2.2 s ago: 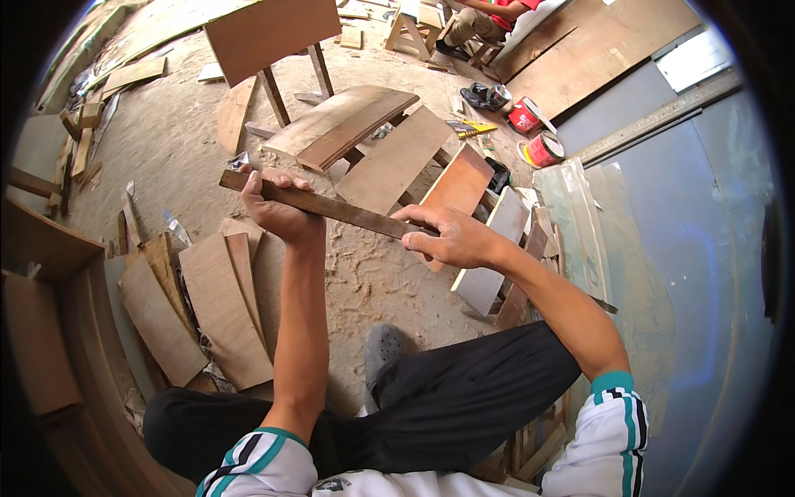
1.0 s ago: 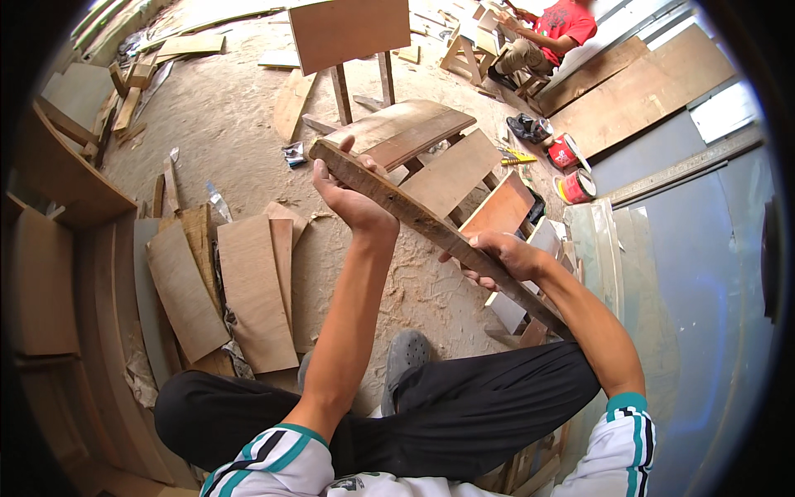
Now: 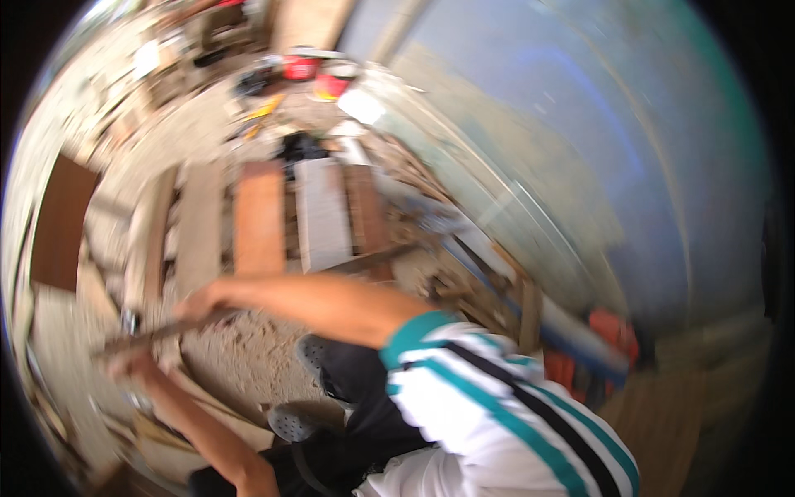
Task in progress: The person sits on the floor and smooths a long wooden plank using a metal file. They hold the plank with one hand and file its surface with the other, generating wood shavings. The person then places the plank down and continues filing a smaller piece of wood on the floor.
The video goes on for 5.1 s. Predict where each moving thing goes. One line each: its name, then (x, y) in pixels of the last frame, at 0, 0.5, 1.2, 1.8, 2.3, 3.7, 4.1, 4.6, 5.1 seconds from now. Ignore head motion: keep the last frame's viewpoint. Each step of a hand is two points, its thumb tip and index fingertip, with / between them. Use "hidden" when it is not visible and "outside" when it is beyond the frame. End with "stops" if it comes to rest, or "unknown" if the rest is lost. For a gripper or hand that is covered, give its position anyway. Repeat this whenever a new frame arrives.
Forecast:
long wooden plank: (236, 311) (298, 329) (654, 490) (718, 410) (715, 414) hidden hidden hidden hidden

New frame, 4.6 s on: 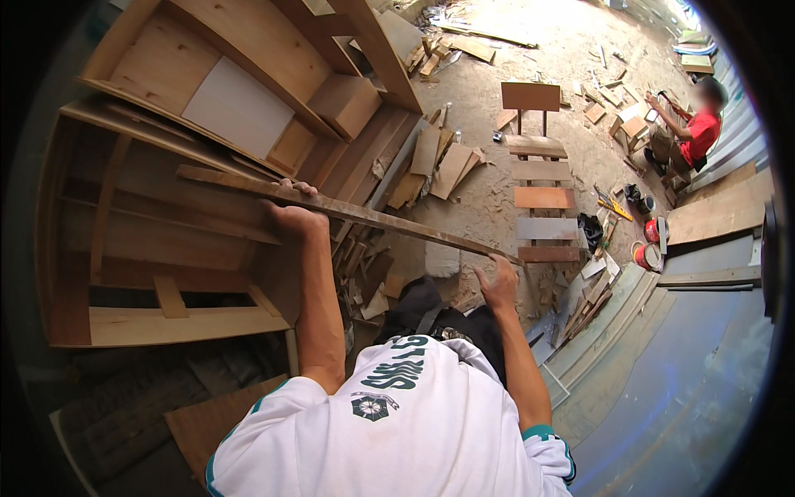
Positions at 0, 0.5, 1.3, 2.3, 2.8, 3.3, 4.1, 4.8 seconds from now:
long wooden plank: (358, 214) (384, 157) (440, 231) (458, 273) (457, 266) (443, 259) (415, 265) (414, 259)
hand saw with wooden handle: (516, 354) (516, 354) (516, 354) (527, 356) (530, 358) (536, 357) (529, 303) (482, 274)
left hand: (256, 199)/(282, 183) (366, 132)/(386, 144) (459, 240)/(454, 240) (474, 288)/(473, 281) (481, 281)/(478, 274) (472, 272)/(469, 265) (483, 281)/(482, 276) (452, 268)/(454, 256)
right hand: (478, 270)/(492, 256) (497, 279)/(501, 282) (490, 310)/(492, 314) (506, 355)/(519, 363) (508, 364)/(522, 369) (528, 365)/(531, 369) (535, 311)/(541, 314) (482, 283)/(487, 282)

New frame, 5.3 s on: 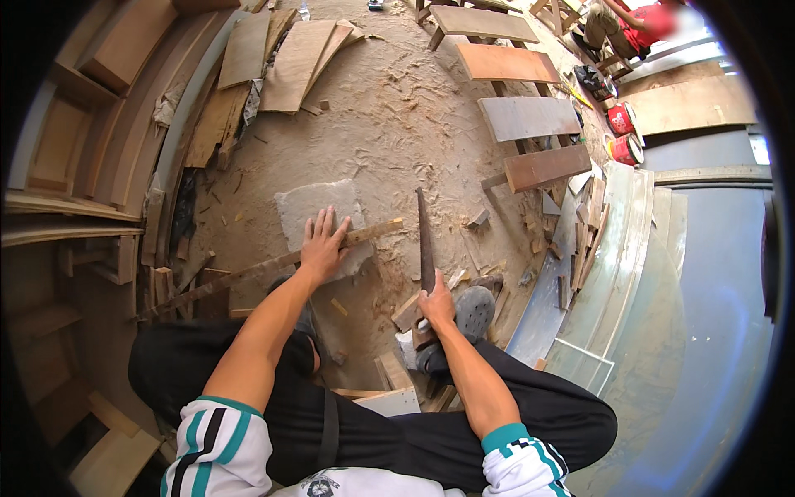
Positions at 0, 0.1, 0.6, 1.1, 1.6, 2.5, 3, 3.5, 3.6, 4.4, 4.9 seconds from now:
long wooden plank: (273, 265) (273, 263) (282, 274) (295, 284) (295, 284) (335, 243) (330, 243) stops
hand saw with wooden handle: (426, 258) (425, 261) (415, 263) (427, 277) (421, 298) (428, 275) (432, 267) (415, 251) (405, 256) (402, 281) (396, 273)
left hand: (349, 249)/(345, 218) (347, 250)/(342, 216) (350, 265)/(333, 235) (381, 281)/(371, 251) (357, 299)/(347, 278) (374, 248)/(370, 221) (366, 243)/(364, 210) (376, 228)/(371, 218) (376, 227)/(371, 220) (372, 225)/(366, 220) (371, 226)/(364, 223)
right hand: (420, 290)/(438, 270) (418, 297)/(438, 279) (408, 302)/(417, 299) (425, 305)/(438, 290) (403, 309)/(423, 287) (438, 312)/(434, 312) (437, 305)/(437, 307) (425, 292)/(433, 294) (418, 297)/(426, 304) (410, 333)/(413, 333) (406, 327)/(412, 341)

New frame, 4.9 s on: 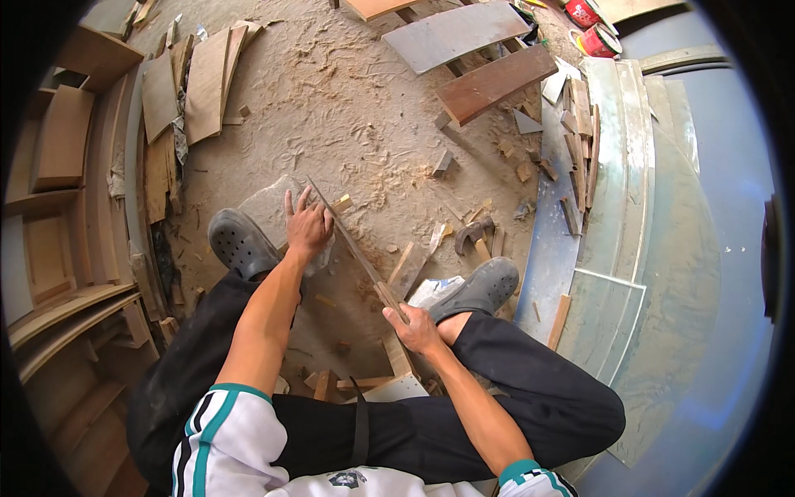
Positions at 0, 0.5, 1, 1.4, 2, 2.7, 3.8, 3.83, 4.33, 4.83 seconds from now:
hand saw with wooden handle: (360, 256) (363, 256) (360, 242) (357, 239) (347, 233) (333, 221) (339, 215) (337, 209) (360, 237) (371, 247)
right hand: (388, 309)/(402, 320) (388, 299)/(402, 316) (388, 291)/(403, 311) (385, 284)/(402, 300) (378, 276)/(393, 292) (368, 258)/(386, 277) (365, 254)/(383, 276) (366, 257)/(385, 278) (381, 274)/(400, 294) (399, 287)/(417, 310)

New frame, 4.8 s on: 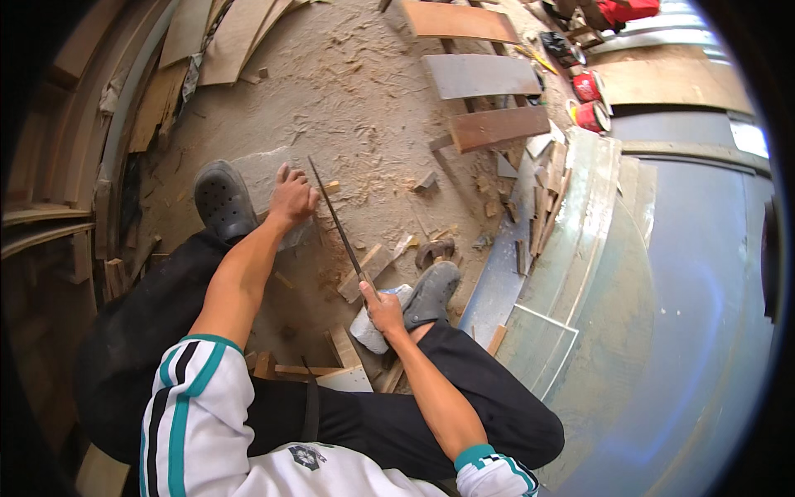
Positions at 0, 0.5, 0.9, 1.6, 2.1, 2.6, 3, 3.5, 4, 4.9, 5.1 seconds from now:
hand saw with wooden handle: (344, 239) (411, 229) (372, 234) (335, 211) (338, 200) (348, 227) (350, 225) (349, 229) (342, 204) (335, 184) (350, 215)
left hand: (312, 191)/(306, 187) (309, 203)/(305, 185) (321, 203)/(316, 190) (323, 209)/(312, 203) (320, 206)/(314, 208) stops
right hand: (363, 282)/(372, 307) (426, 284)/(423, 313) (388, 283)/(395, 308) (347, 261)/(360, 282) (355, 257)/(360, 272) (363, 278)/(371, 293) (363, 277)/(371, 291) (363, 285)/(374, 294) (358, 262)/(370, 273) (353, 246)/(365, 257) (360, 268)/(368, 280)

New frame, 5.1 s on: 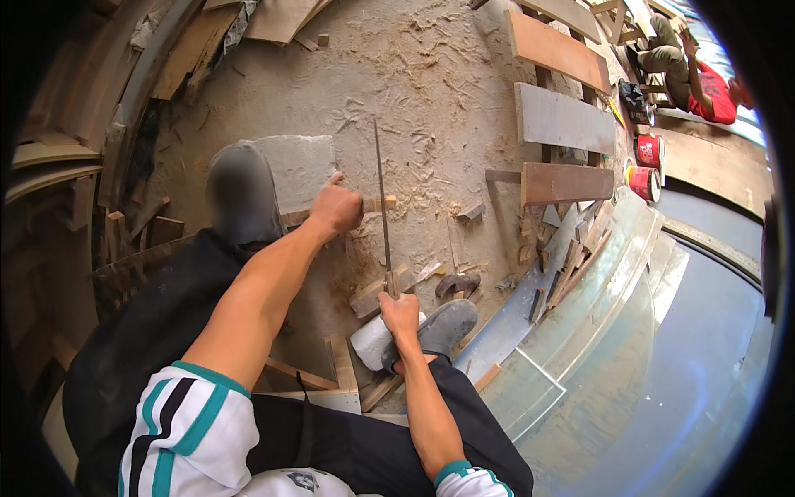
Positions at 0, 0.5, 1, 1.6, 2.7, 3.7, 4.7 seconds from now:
long wooden plank: (293, 217) (293, 216) (292, 217) (290, 219) (291, 217) (298, 215) (295, 201)
hand saw with wooden handle: (385, 227) (398, 225) (379, 229) (375, 241) (373, 240) (382, 205) (403, 246)
left hand: (355, 209)/(348, 212) (375, 206)/(350, 208) (367, 200)/(350, 207) (362, 202)/(347, 208) (360, 197)/(346, 204) (368, 198)/(353, 202) (371, 190)/(356, 192)
right hand: (382, 289)/(386, 301) (389, 291)/(391, 304) (381, 290)/(384, 301) (376, 298)/(385, 310) (377, 301)/(385, 312) (382, 273)/(390, 284) (396, 304)/(400, 317)

